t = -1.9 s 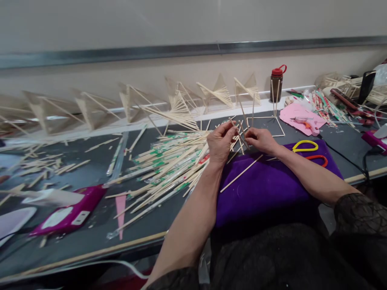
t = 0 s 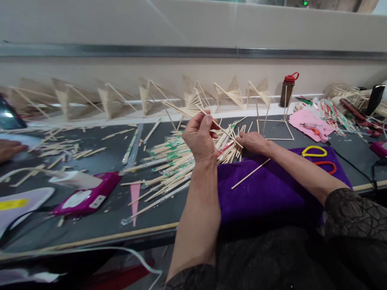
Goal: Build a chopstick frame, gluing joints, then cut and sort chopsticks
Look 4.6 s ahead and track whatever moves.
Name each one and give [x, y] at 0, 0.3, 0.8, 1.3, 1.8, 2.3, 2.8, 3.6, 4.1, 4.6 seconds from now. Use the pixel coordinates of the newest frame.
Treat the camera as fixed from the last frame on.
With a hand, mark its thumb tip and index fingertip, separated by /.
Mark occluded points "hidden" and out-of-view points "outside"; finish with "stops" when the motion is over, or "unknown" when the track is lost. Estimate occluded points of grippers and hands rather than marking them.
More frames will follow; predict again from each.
bunch of wooden chopsticks: [215, 125] [218, 125] [211, 124] [207, 123] [208, 125] [212, 125] [209, 126] stops
single wooden chopstick: [251, 174] [251, 174] [251, 174] [251, 174] [251, 174] [251, 174] [251, 174] [251, 174] [249, 175] [241, 165]
left hand: [209, 112]/[209, 111] [211, 113]/[211, 113] [204, 112]/[205, 112] [198, 111]/[199, 113] [199, 111]/[201, 113] [204, 112]/[204, 114] [201, 111]/[202, 113] [196, 111]/[198, 114] [201, 113]/[202, 113] [197, 112]/[196, 114]
right hand: [242, 142]/[238, 143] [233, 142]/[232, 141] [239, 130]/[234, 132] [235, 123]/[232, 124] unknown

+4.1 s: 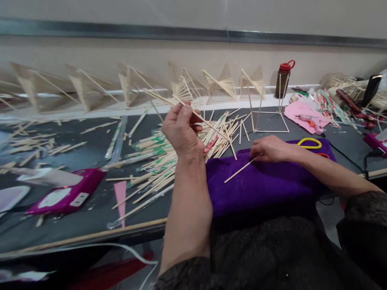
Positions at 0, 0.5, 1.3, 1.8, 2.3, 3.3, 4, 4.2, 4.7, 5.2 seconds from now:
bunch of wooden chopsticks: [198, 118] [195, 117] [189, 115] [190, 115] [232, 119] [242, 129] [186, 114] [185, 113] [195, 114] [210, 118]
single wooden chopstick: [242, 168] [234, 159] [235, 150] stops
single wooden chopstick: hidden hidden hidden [209, 96] [251, 115] hidden hidden hidden hidden hidden
left hand: [187, 102]/[189, 102] [182, 102]/[182, 103] [181, 102]/[181, 103] [184, 103]/[184, 104] [233, 116]/[232, 111] [239, 122]/[242, 118] [177, 102]/[175, 101] [177, 102]/[176, 101] [184, 101]/[185, 101] [199, 103]/[199, 100]
right hand: [255, 157]/[251, 157] [248, 145]/[244, 147] [228, 124]/[227, 125] [213, 103]/[213, 108] [248, 117]/[251, 125] [246, 130]/[243, 132] [240, 144]/[234, 147] [230, 145]/[226, 147] [218, 153]/[219, 158] [225, 146]/[224, 150]

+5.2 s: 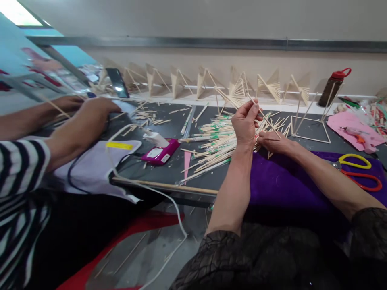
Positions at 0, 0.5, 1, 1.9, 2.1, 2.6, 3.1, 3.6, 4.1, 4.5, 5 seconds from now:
bunch of wooden chopsticks: [262, 115] [264, 116] [240, 107] [239, 107] [240, 107] [243, 107] [246, 107] [249, 109] [248, 109] [254, 113] [260, 116]
single wooden chopstick: hidden hidden hidden hidden hidden hidden hidden hidden [275, 124] [269, 111] hidden
left hand: [258, 101]/[258, 99] [260, 102]/[259, 100] [234, 94]/[232, 93] [229, 94]/[231, 96] [232, 95]/[231, 96] [238, 94]/[237, 96] [243, 96]/[243, 96] [249, 99]/[248, 100] [247, 99]/[246, 99] [255, 103]/[252, 103] [261, 110]/[259, 110]
right hand: [264, 142]/[262, 146] [268, 146]/[267, 152] [270, 130]/[267, 131] [282, 127]/[270, 125] [282, 125]/[272, 124] [276, 123]/[271, 125] [274, 134]/[274, 135] [276, 127]/[275, 132] [278, 130]/[275, 130] [273, 126]/[270, 121] [268, 136]/[265, 134]

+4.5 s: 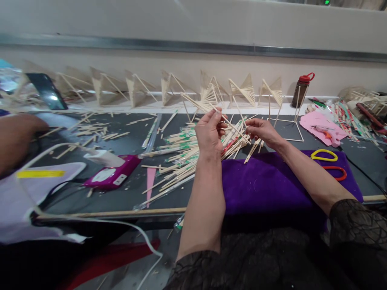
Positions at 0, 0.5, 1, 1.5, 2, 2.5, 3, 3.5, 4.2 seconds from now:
bunch of wooden chopsticks: [224, 119] [231, 122] [234, 127] [243, 132] [240, 133] [240, 134] [240, 133] [239, 133] [218, 121]
left hand: [223, 109]/[221, 109] [231, 116]/[230, 116] [235, 116]/[233, 118] [245, 127]/[244, 126] [243, 128]/[241, 127] [243, 127]/[240, 126] [243, 127]/[240, 127] [241, 126]/[239, 125] [217, 108]/[214, 112]
right hand: [247, 131]/[244, 127] [243, 142]/[239, 140] [245, 144]/[240, 145] [242, 143]/[246, 148] [241, 146]/[244, 151] [241, 146]/[245, 152] [239, 145]/[245, 152] [238, 142]/[246, 150] [255, 136]/[254, 125]

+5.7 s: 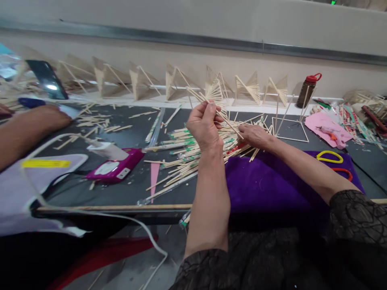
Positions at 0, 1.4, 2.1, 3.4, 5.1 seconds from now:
bunch of wooden chopsticks: [216, 112] [223, 113] [225, 113] [226, 112] [231, 117]
left hand: [213, 99]/[212, 101] [221, 101]/[220, 104] [222, 103]/[221, 104] [226, 105]/[225, 105] [230, 104]/[229, 107]
right hand: [242, 137]/[240, 137] [246, 144]/[245, 143] [238, 133]/[237, 132] [252, 135]/[249, 136] unknown

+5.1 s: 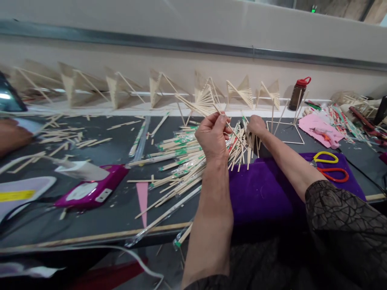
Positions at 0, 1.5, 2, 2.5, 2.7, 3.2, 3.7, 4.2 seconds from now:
bunch of wooden chopsticks: [227, 124] [265, 137] [257, 132] [219, 126] [212, 126] [210, 128] [212, 126] [215, 123]
left hand: [226, 111]/[224, 114] [270, 128]/[266, 127] [262, 121]/[256, 121] [216, 114]/[216, 116] [208, 113]/[209, 115] [200, 110]/[204, 113] [203, 111]/[206, 111] [211, 111]/[213, 114]

